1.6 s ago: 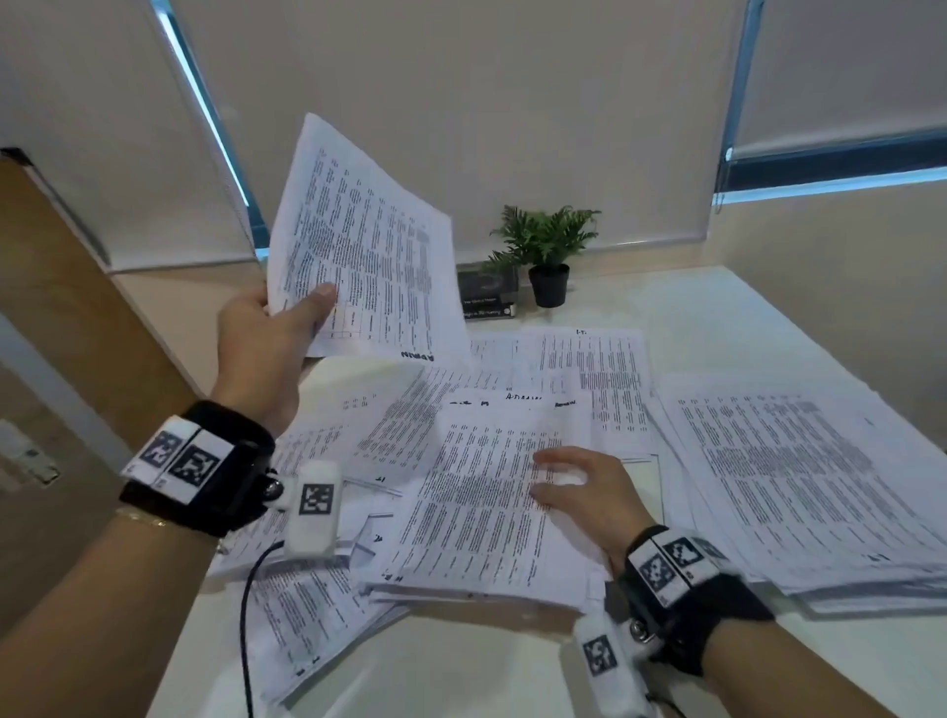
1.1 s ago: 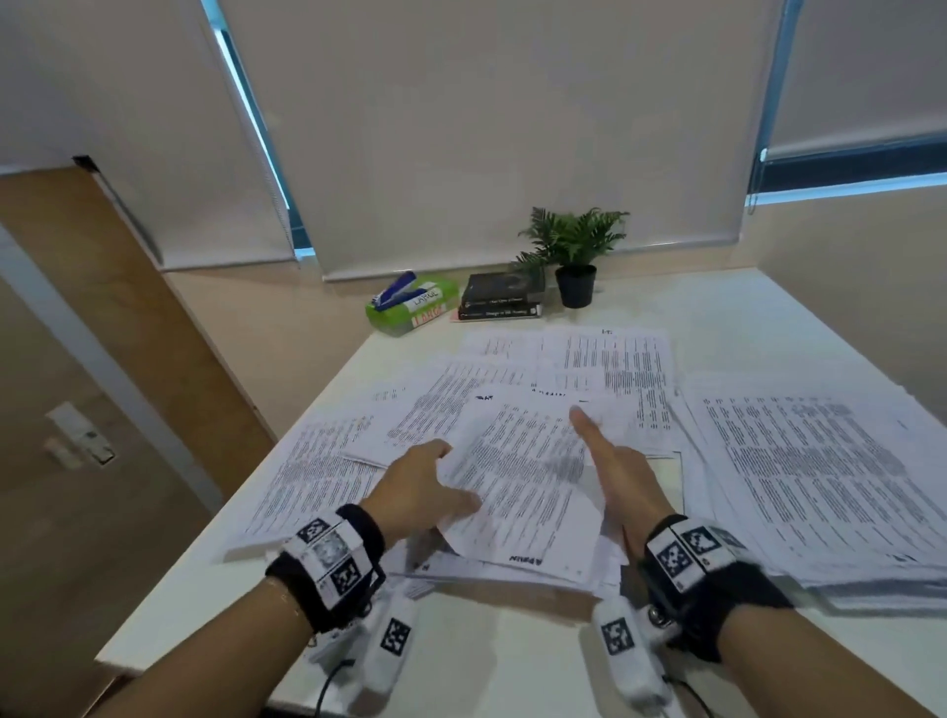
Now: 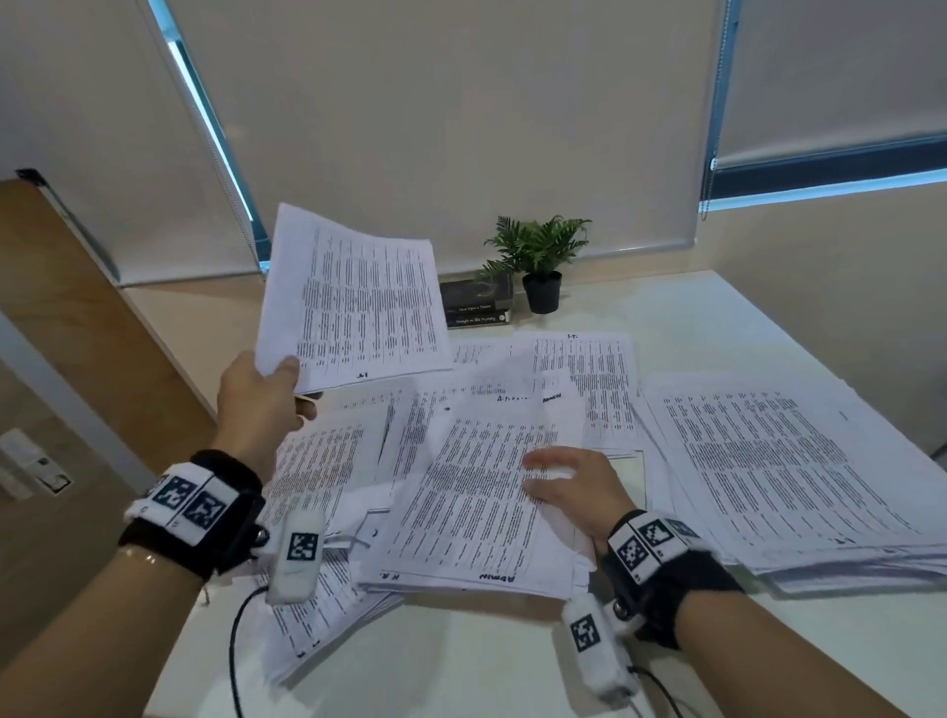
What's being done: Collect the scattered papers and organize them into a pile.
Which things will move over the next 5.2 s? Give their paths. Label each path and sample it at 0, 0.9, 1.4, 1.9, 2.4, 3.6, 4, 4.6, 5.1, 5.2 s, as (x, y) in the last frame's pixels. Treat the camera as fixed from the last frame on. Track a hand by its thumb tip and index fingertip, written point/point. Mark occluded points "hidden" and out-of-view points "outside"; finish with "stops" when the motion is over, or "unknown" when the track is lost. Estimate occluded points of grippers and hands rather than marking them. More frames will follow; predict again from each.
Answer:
bunch of printed papers: (476, 503) (612, 436) (739, 454) hidden hidden hidden hidden hidden hidden hidden
printed paper sheet: (358, 303) (611, 414) (739, 445) (756, 445) stops
printed paper sheet: (318, 466) (294, 497) (297, 502) (448, 484) (587, 486) (526, 574) hidden hidden hidden hidden
printed paper sheet: hidden (450, 437) (450, 437) (452, 434) (454, 431) (514, 468) (513, 476) (514, 485) hidden hidden
printed paper sheet: hidden hidden hidden (280, 484) (280, 484) (280, 484) (310, 474) (266, 382) (510, 435) (515, 480)
left hand: (289, 356)/(289, 357) (289, 499)/(239, 525) (287, 511)/(252, 518) (413, 446)/(407, 439) (423, 446)/(376, 465) (464, 455)/(430, 469) (298, 486)/(242, 500) (260, 334)/(266, 348) (434, 408)/(439, 426) (449, 454)/(435, 468)
right hand: (522, 484)/(525, 453) (679, 431)/(664, 386) (838, 451)/(794, 409) (570, 411)/(581, 426) (613, 476)/(627, 463) (580, 407)/(593, 416) (560, 490)/(592, 436) (559, 490)/(566, 409) (559, 464)/(564, 490) (568, 428)/(548, 462)

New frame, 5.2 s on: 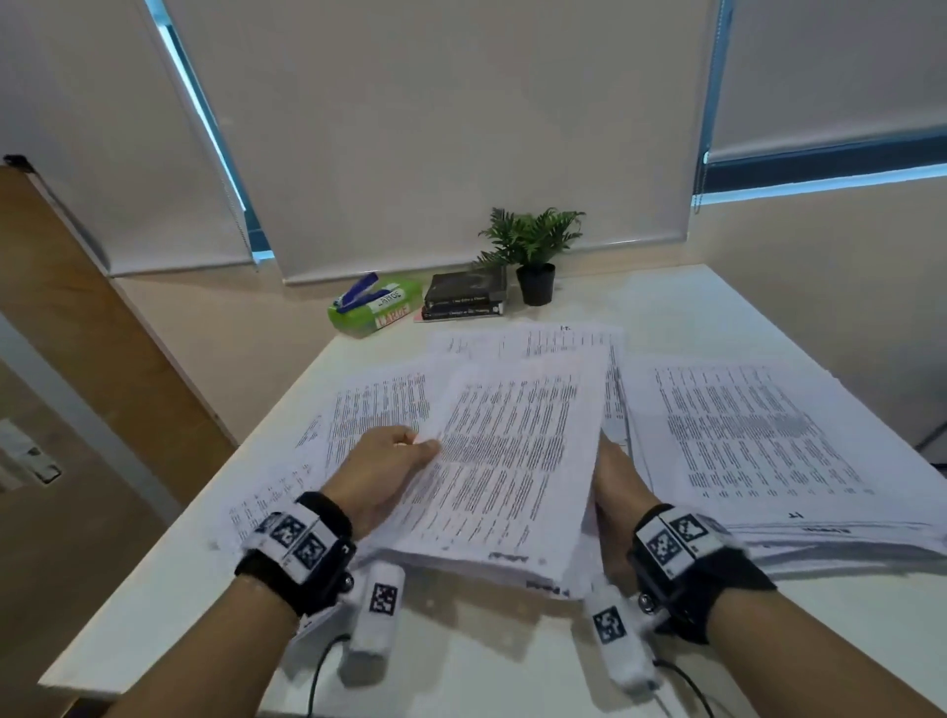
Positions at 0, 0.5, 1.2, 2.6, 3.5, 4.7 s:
printed paper sheet: (503, 462) (506, 488) (503, 487) (517, 551) hidden hidden
printed paper sheet: (382, 407) (388, 418) (384, 410) (502, 430) (716, 452) (727, 447)
printed paper sheet: hidden hidden hidden hidden (497, 425) (553, 455)
left hand: (441, 441)/(427, 455) (378, 428)/(345, 446) (335, 438)/(310, 442) (427, 465)/(425, 478) (456, 468)/(408, 471) (454, 486)/(396, 478)
right hand: (558, 416)/(538, 450) (549, 481)/(555, 477) (550, 479)/(555, 477) (562, 420)/(551, 441) (820, 465)/(817, 375) (599, 483)/(613, 445)

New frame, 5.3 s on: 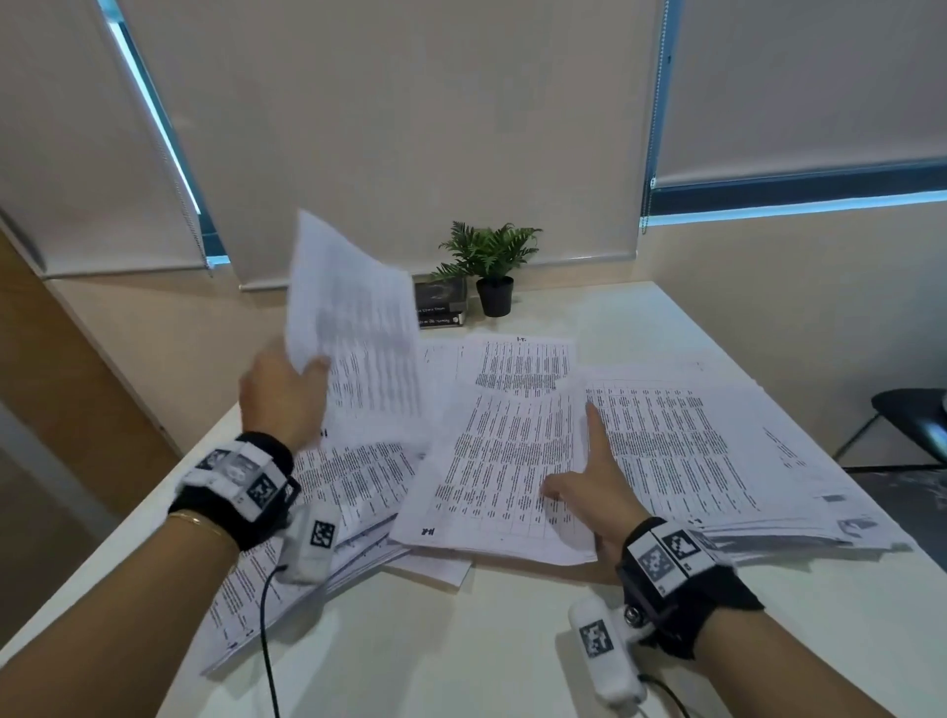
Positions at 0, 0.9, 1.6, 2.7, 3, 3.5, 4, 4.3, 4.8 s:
printed paper sheet: (500, 466) (488, 465) (446, 491) hidden hidden hidden hidden hidden hidden
printed paper sheet: (355, 333) (488, 462) (445, 486) hidden hidden hidden hidden hidden hidden
printed paper sheets: (355, 477) (343, 469) (265, 320) (514, 407) (633, 462) (646, 453) stops
bunch of printed papers: hidden hidden (280, 518) (294, 527) (293, 529) (290, 516) (324, 431) (398, 485) (416, 500)
left hand: (325, 360)/(314, 351) (306, 457)/(267, 485) (178, 325)/(184, 327) (267, 535)/(204, 567) (258, 526)/(194, 559) (235, 512)/(197, 519) (240, 391)/(242, 377) (319, 437)/(298, 436) (267, 500)/(220, 512)
right hand: (549, 489)/(581, 406) (533, 471)/(542, 447) (504, 491)/(468, 467) (584, 437)/(577, 384) (722, 459)/(713, 388) (643, 445)/(650, 399) (414, 413)/(432, 405) (429, 479)/(448, 430) (452, 490)/(459, 451)

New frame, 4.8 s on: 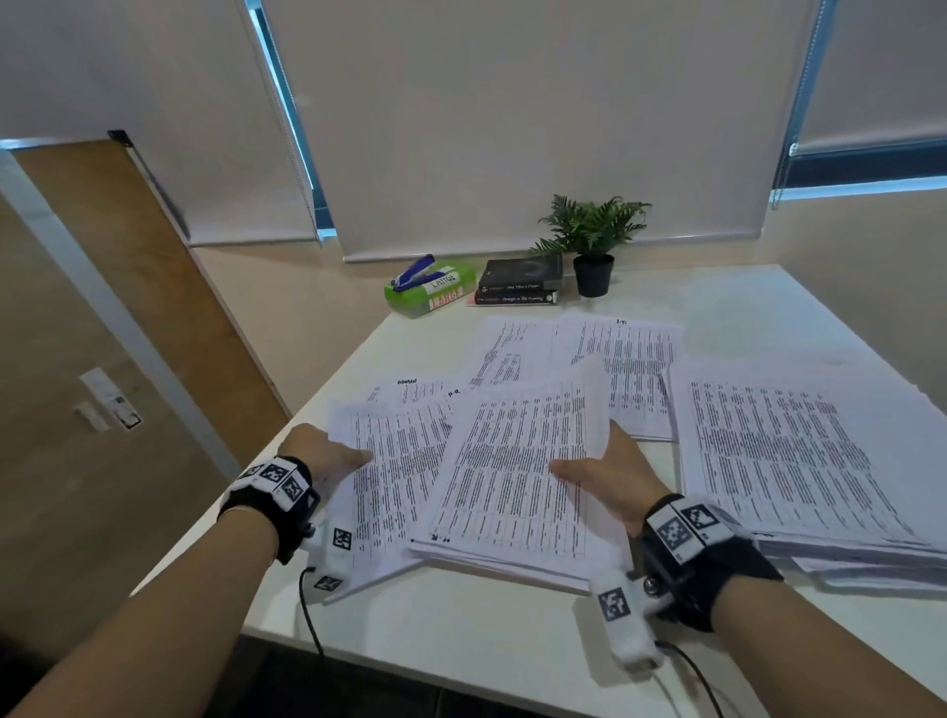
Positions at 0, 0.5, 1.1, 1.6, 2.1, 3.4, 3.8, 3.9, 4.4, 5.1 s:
bunch of printed papers: (515, 474) (519, 475) (512, 484) (517, 482) (522, 484) (518, 476) (545, 452) (596, 428) (773, 457) hidden
printed paper sheets: (388, 474) (361, 292) (511, 463) (516, 461) (521, 467) hidden hidden hidden hidden hidden
printed paper sheets: hidden (387, 475) (391, 468) (394, 462) (366, 304) (522, 462) (545, 446) (594, 424) (770, 452) (867, 435)
printed paper sheets: hidden hidden hidden (415, 387) (415, 387) (411, 414) (373, 434) (370, 435) (364, 307) (679, 413)
left hand: (372, 456)/(332, 462) (287, 243)/(277, 223) (444, 387)/(429, 384) (393, 422)/(342, 418) (336, 268)/(314, 248) (408, 436)/(370, 429) (350, 447)/(339, 450) (347, 450)/(337, 451) (318, 280)/(309, 290) (636, 380)/(624, 362)
right hand: (549, 468)/(557, 430) (552, 472)/(617, 386) (561, 452)/(562, 437) (571, 449)/(579, 429) (584, 454)/(613, 393) (567, 473)/(570, 430) (608, 470)/(621, 391) (655, 446)/(675, 358) (894, 462)/(845, 445) (725, 407)/(730, 393)

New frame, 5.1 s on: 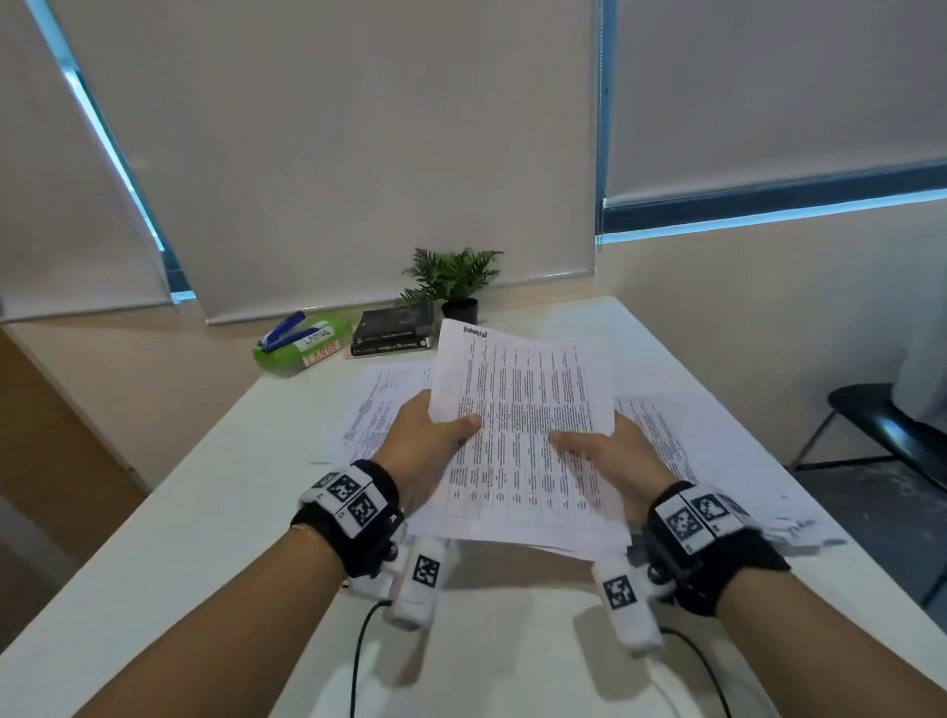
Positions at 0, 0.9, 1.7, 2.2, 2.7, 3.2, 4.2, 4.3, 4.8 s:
printed paper sheets: (521, 441) (534, 471) (527, 518) hidden hidden hidden hidden hidden hidden
bunch of printed papers: hidden (473, 390) (481, 403) (530, 477) (608, 429) (614, 449) (637, 436) stops
printed paper sheets: (377, 415) (377, 415) (377, 415) (377, 415) (413, 437) (422, 427) (483, 438) stops
left hand: (476, 418)/(467, 401) (448, 432)/(410, 427) (415, 444)/(414, 405) (483, 478)/(474, 469) (389, 444)/(352, 457) (376, 432)/(364, 425) (389, 426)/(362, 448) (398, 431)/(354, 447) (436, 447)/(379, 450)
right hand: (549, 431)/(557, 417) (563, 460)/(593, 428) (582, 411)/(607, 408) (551, 465)/(586, 426) (654, 433)/(659, 397) (664, 441)/(683, 393) (533, 448)/(562, 419) stops

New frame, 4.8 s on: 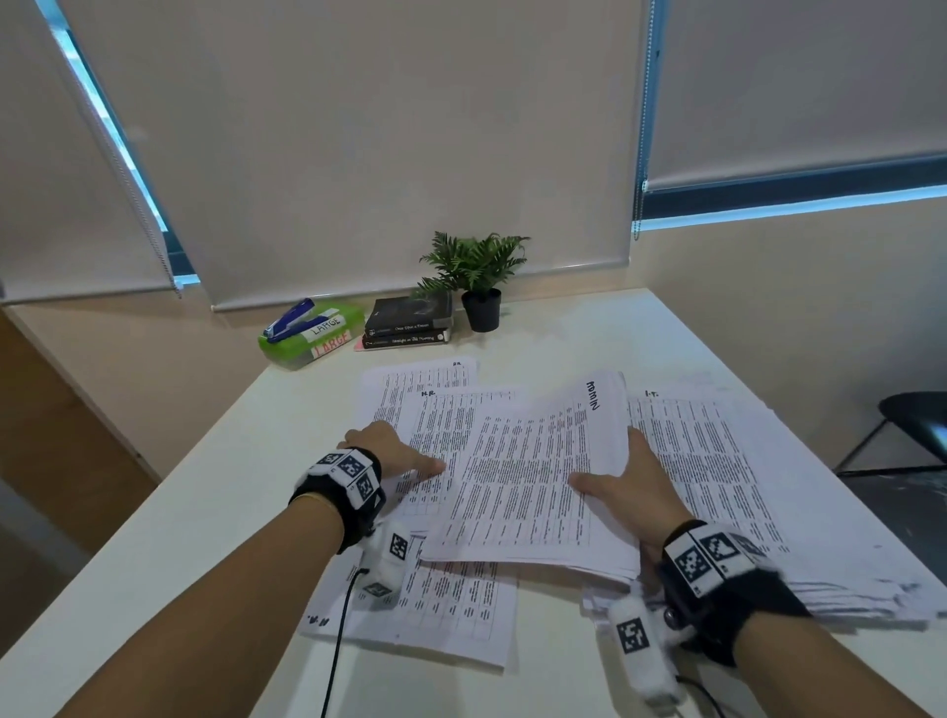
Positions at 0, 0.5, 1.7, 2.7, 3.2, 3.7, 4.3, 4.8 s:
printed paper sheets: (533, 480) (535, 480) (508, 505) hidden hidden hidden hidden hidden
printed paper sheet: (436, 441) (443, 439) (478, 339) (684, 488) (704, 491) stops
printed paper sheet: hidden hidden hidden (462, 467) (430, 386) (536, 449) (561, 458) (535, 500)
printed paper sheet: (436, 597) (436, 597) (436, 597) (436, 597) (436, 597) (440, 598) (405, 489) (460, 424)
left hand: (457, 462)/(392, 460) (440, 466)/(394, 447) (413, 325)/(396, 312) (443, 492)/(388, 489) (358, 387)/(358, 392) (429, 485)/(377, 502) (384, 473)/(365, 466) (443, 417)/(422, 388)
right hand: (568, 476)/(601, 435) (569, 478)/(599, 436) (569, 464)/(571, 440) (745, 486)/(746, 413) (626, 448)/(654, 400) (569, 462)/(582, 437) (588, 482)/(597, 459) (591, 464)/(594, 429)

